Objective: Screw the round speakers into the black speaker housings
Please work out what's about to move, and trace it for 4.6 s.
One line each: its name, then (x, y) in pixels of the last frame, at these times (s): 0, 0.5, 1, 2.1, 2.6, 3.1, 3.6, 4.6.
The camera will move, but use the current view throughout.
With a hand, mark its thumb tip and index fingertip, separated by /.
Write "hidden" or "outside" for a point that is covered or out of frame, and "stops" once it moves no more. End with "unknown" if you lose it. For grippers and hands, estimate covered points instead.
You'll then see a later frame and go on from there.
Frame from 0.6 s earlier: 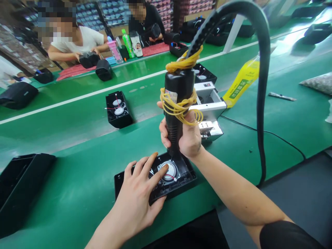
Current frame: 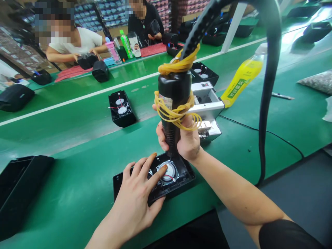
black electric screwdriver with yellow bands: (174, 111) (167, 117) (171, 125) (277, 57) (281, 51) (277, 57) (256, 94) (144, 125)
left hand: (158, 192)/(167, 169) (159, 192)/(167, 168) (158, 192)/(167, 167) (153, 191)/(167, 170) (159, 192)/(169, 171) (159, 194)/(169, 172) (159, 199)/(169, 174) (157, 199)/(167, 171)
right hand: (186, 116)/(164, 127) (182, 122)/(158, 129) (186, 135)/(161, 140) (314, 57)/(232, 62) outside/(236, 59) outside/(232, 70) unknown

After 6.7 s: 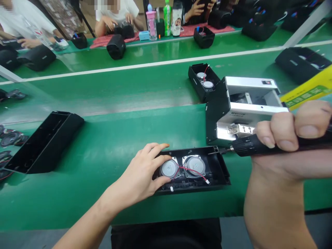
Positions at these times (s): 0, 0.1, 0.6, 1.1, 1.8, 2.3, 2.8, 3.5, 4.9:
black electric screwdriver with yellow bands: hidden hidden hidden hidden hidden hidden (264, 94) (226, 110) hidden
left hand: (167, 177)/(171, 160) (168, 176)/(172, 162) (168, 176)/(173, 160) (166, 176)/(172, 158) (164, 181)/(177, 167) (173, 188)/(183, 168) (174, 186)/(183, 167) (174, 185)/(183, 167) (167, 181)/(178, 172)

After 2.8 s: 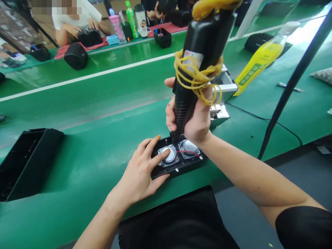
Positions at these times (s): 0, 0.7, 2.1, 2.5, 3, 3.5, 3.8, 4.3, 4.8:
black electric screwdriver with yellow bands: (195, 73) (179, 90) outside (320, 24) outside (147, 67) (144, 88) (139, 90) (138, 93)
left hand: (165, 170)/(169, 152) (165, 170)/(169, 152) (158, 168)/(165, 156) (156, 170)/(164, 157) (155, 172)/(163, 160) (161, 176)/(164, 159) (161, 176)/(164, 159) (162, 176)/(164, 158) (162, 174)/(163, 154)
right hand: (208, 84)/(166, 84) (194, 95)/(169, 111) unknown

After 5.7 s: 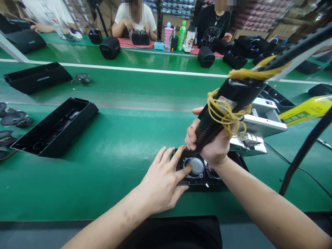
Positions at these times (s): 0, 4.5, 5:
black speaker housing with white lettering: (38, 77) hidden (110, 131)

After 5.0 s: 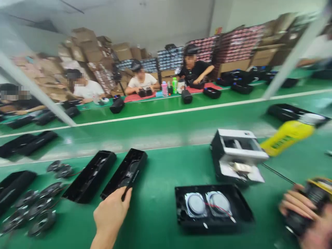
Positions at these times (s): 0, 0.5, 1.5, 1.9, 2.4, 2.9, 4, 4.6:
black electric screwdriver with yellow bands: hidden outside (307, 139) (304, 145) (315, 195) (284, 192) (293, 200) outside
left hand: (127, 189)/(124, 188) (157, 203)/(157, 183) (212, 217)/(214, 222) (213, 218)/(225, 207) (212, 225)/(223, 207) (215, 224)/(223, 207) (216, 225)/(224, 208) (213, 208)/(208, 217)

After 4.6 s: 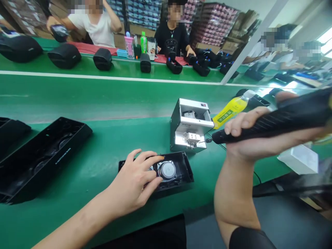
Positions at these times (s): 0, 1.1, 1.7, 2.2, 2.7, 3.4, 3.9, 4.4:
black electric screwdriver with yellow bands: (285, 118) (257, 106) (226, 156) (187, 159) (188, 158) (193, 184) (246, 176) (271, 112)
left hand: (158, 177)/(152, 187) (161, 192)/(166, 175) (147, 176)/(164, 168) (149, 177)/(165, 169) (148, 177)/(164, 168) (148, 178)/(164, 169) (146, 178)/(159, 176) (141, 184)/(149, 178)
right hand: outside/(279, 95) (295, 115)/(230, 101) (253, 170)/(237, 116) (206, 176)/(174, 143) (217, 171)/(171, 144) (193, 193)/(160, 177) (265, 199)/(238, 138) (302, 123)/(242, 103)

